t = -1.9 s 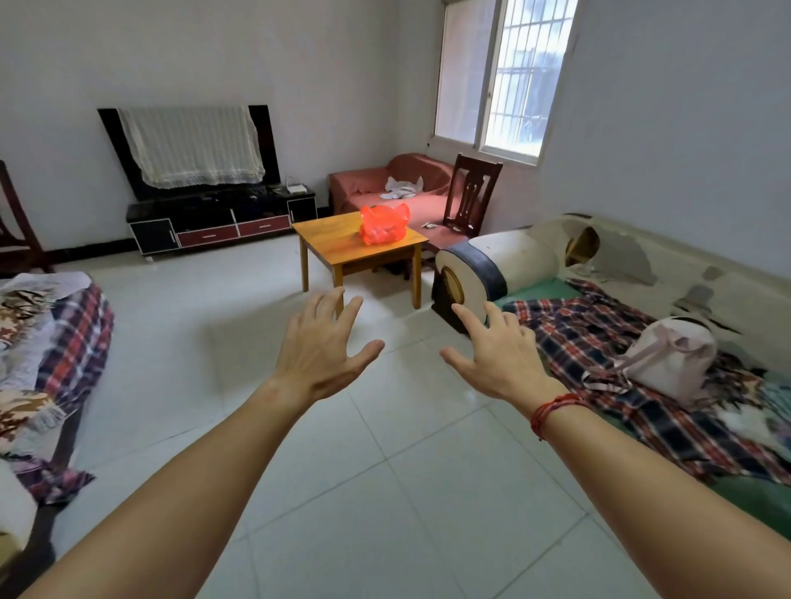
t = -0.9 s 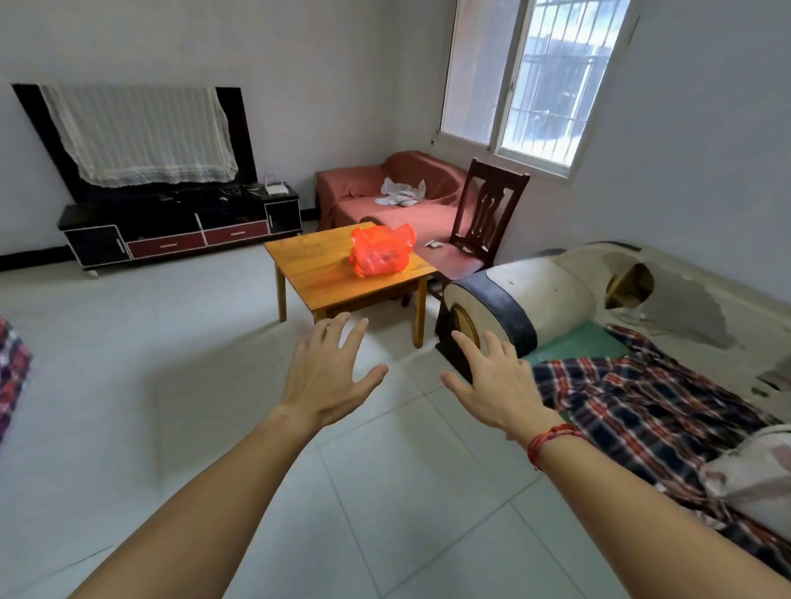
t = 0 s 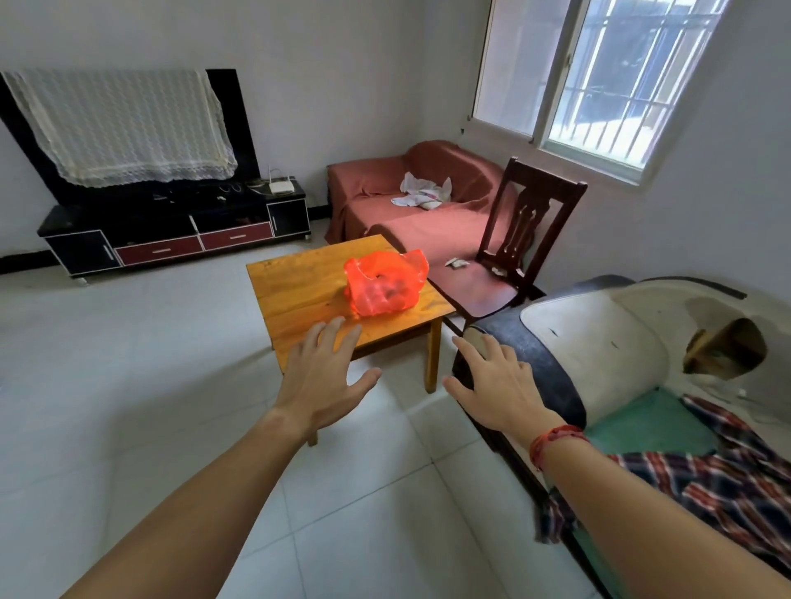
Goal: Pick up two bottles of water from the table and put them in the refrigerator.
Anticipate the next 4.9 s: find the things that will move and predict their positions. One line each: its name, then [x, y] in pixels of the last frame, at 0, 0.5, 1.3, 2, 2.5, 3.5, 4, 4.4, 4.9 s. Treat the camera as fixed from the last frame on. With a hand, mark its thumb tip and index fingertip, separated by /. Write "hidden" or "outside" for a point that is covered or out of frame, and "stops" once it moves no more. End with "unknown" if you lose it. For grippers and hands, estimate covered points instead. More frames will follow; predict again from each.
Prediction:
left hand: [377, 366]/[356, 327] [382, 292]/[366, 273] [383, 243]/[370, 234] [383, 241]/[369, 239] [384, 256]/[377, 255] [369, 277]/[363, 283] [366, 293]/[362, 293] [361, 293]/[358, 294] [366, 271]/[359, 280]
right hand: [444, 374]/[456, 332] [422, 300]/[430, 276] [406, 247]/[408, 233] [400, 249]/[399, 242] [391, 257]/[391, 253] [369, 279]/[373, 284] [365, 287]/[371, 292] [364, 281]/[373, 288] [371, 271]/[375, 273]

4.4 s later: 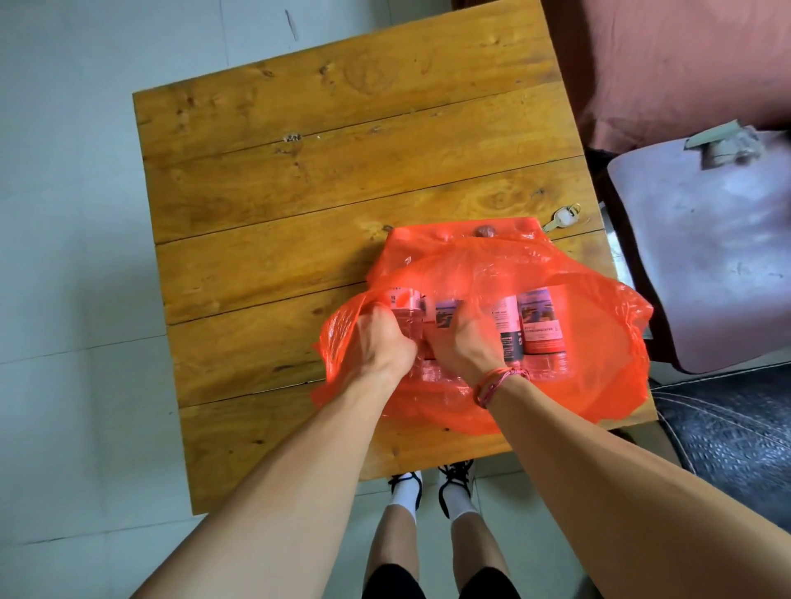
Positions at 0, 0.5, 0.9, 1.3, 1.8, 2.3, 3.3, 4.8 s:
clear water bottle with white cap: [405, 314] [406, 335] [443, 359] [567, 344] hidden hidden hidden hidden
water bottle with red cap and red label: [445, 315] [468, 342] [523, 353] [665, 372] hidden hidden hidden hidden
left hand: [399, 337]/[394, 323] [425, 311]/[399, 318] [476, 333]/[428, 325] [574, 430]/[530, 346] unknown
right hand: [417, 304]/[440, 316] [445, 296]/[454, 319] [503, 309]/[508, 329] [635, 385]/[610, 372] unknown

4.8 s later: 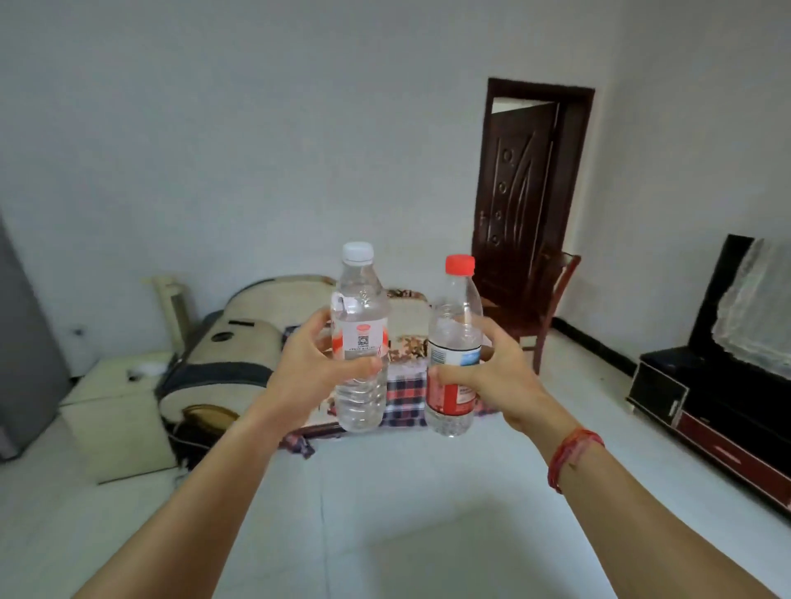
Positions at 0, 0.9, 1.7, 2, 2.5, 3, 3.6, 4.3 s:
clear water bottle with white cap: [358, 340] outside hidden hidden outside outside outside outside
water bottle with red cap and red label: [454, 347] outside outside outside outside outside outside outside
left hand: [381, 369]/[364, 312] outside unknown
right hand: [435, 382]/[450, 328] outside outside outside outside outside outside outside

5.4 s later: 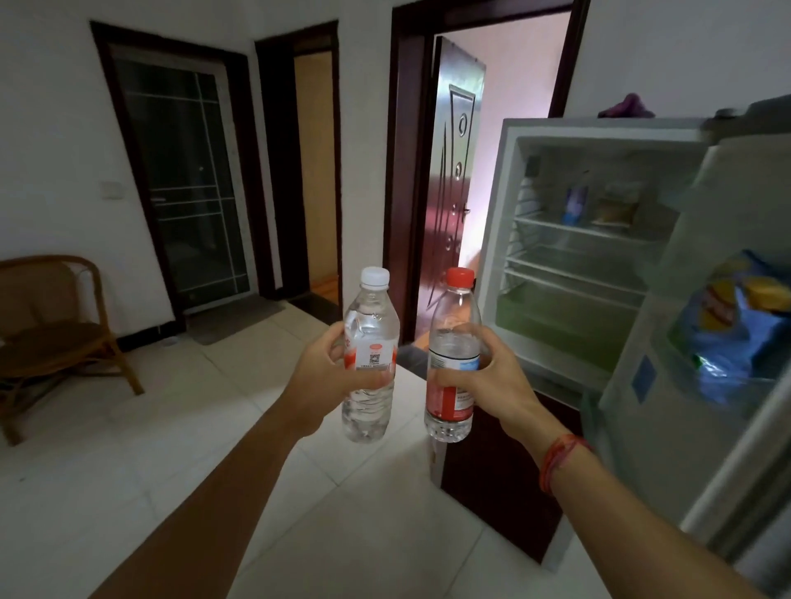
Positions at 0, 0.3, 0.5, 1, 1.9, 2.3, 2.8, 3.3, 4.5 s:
clear water bottle with white cap: [370, 356] [379, 312] [396, 286] [446, 249] [536, 249] [559, 274] [589, 300] [603, 344] [633, 422]
water bottle with red cap and red label: [454, 356] [442, 316] [446, 287] [488, 253] [549, 251] [562, 273] [591, 306] [613, 361] [640, 434]
left hand: [390, 371]/[372, 328] [394, 315]/[382, 293] [410, 287]/[397, 271] [453, 260]/[449, 241] [538, 269]/[556, 256] [558, 297]/[585, 284] [588, 326]/[613, 309] [598, 373]/[624, 355] [618, 449]/[654, 441]
right hand: [431, 381]/[449, 332] [425, 331]/[441, 299] [431, 299]/[446, 273] [477, 266]/[490, 245] [554, 278]/[581, 267] [569, 303]/[606, 295] [586, 334]/[633, 335] [600, 387]/[640, 391] [622, 454]/[672, 476]

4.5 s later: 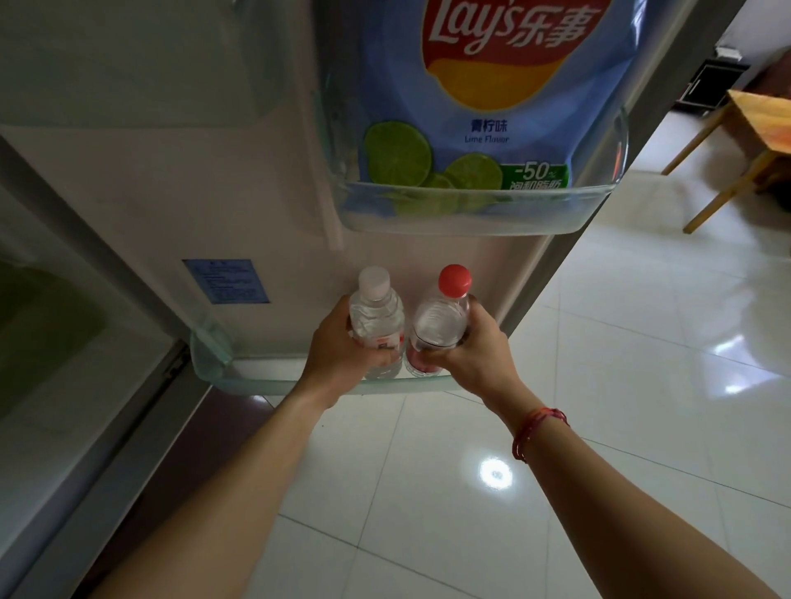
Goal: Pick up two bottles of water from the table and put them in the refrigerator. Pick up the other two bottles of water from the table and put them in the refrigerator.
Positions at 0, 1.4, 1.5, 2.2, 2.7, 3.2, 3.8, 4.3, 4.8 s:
clear water bottle with white cap: [377, 326] [385, 336] [385, 348] [385, 348] [385, 348] [385, 348] [385, 348] [385, 348] hidden
water bottle with red cap and red label: [439, 324] [449, 332] [455, 343] stops
left hand: [397, 356]/[379, 308] [397, 360]/[378, 304] [396, 356]/[362, 294] [314, 374]/[226, 231] [282, 391]/[122, 94] [753, 351]/[614, 67] outside unknown
right hand: [414, 354]/[439, 305] [427, 360]/[467, 289] [430, 358]/[476, 281] [452, 345]/[529, 229] [490, 314]/[614, 80] outside unknown

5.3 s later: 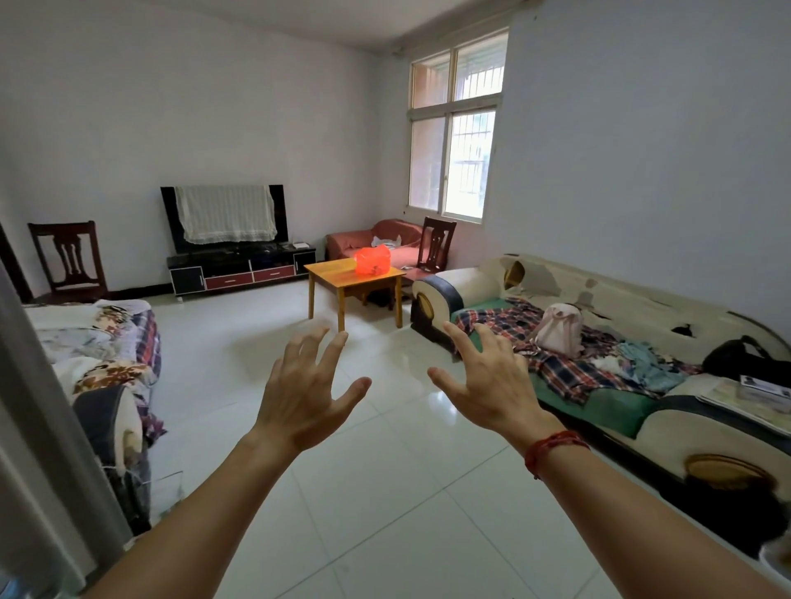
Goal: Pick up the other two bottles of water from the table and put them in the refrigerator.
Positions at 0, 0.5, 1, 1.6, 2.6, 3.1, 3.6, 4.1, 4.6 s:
left hand: [367, 376]/[343, 337] [351, 313]/[338, 291] [358, 273]/[348, 260] [374, 242]/[364, 234] [366, 228]/[361, 224] [375, 225]/[369, 222] [374, 226]/[369, 224] [369, 230]/[365, 230] [369, 237]/[365, 237]
right hand: [431, 364]/[447, 317] [395, 306]/[406, 278] [390, 272]/[400, 254] [396, 246]/[402, 235] [381, 230]/[385, 224] [387, 230]/[391, 225] [384, 229]/[386, 224] [376, 233]/[379, 230] [375, 239]/[377, 237]

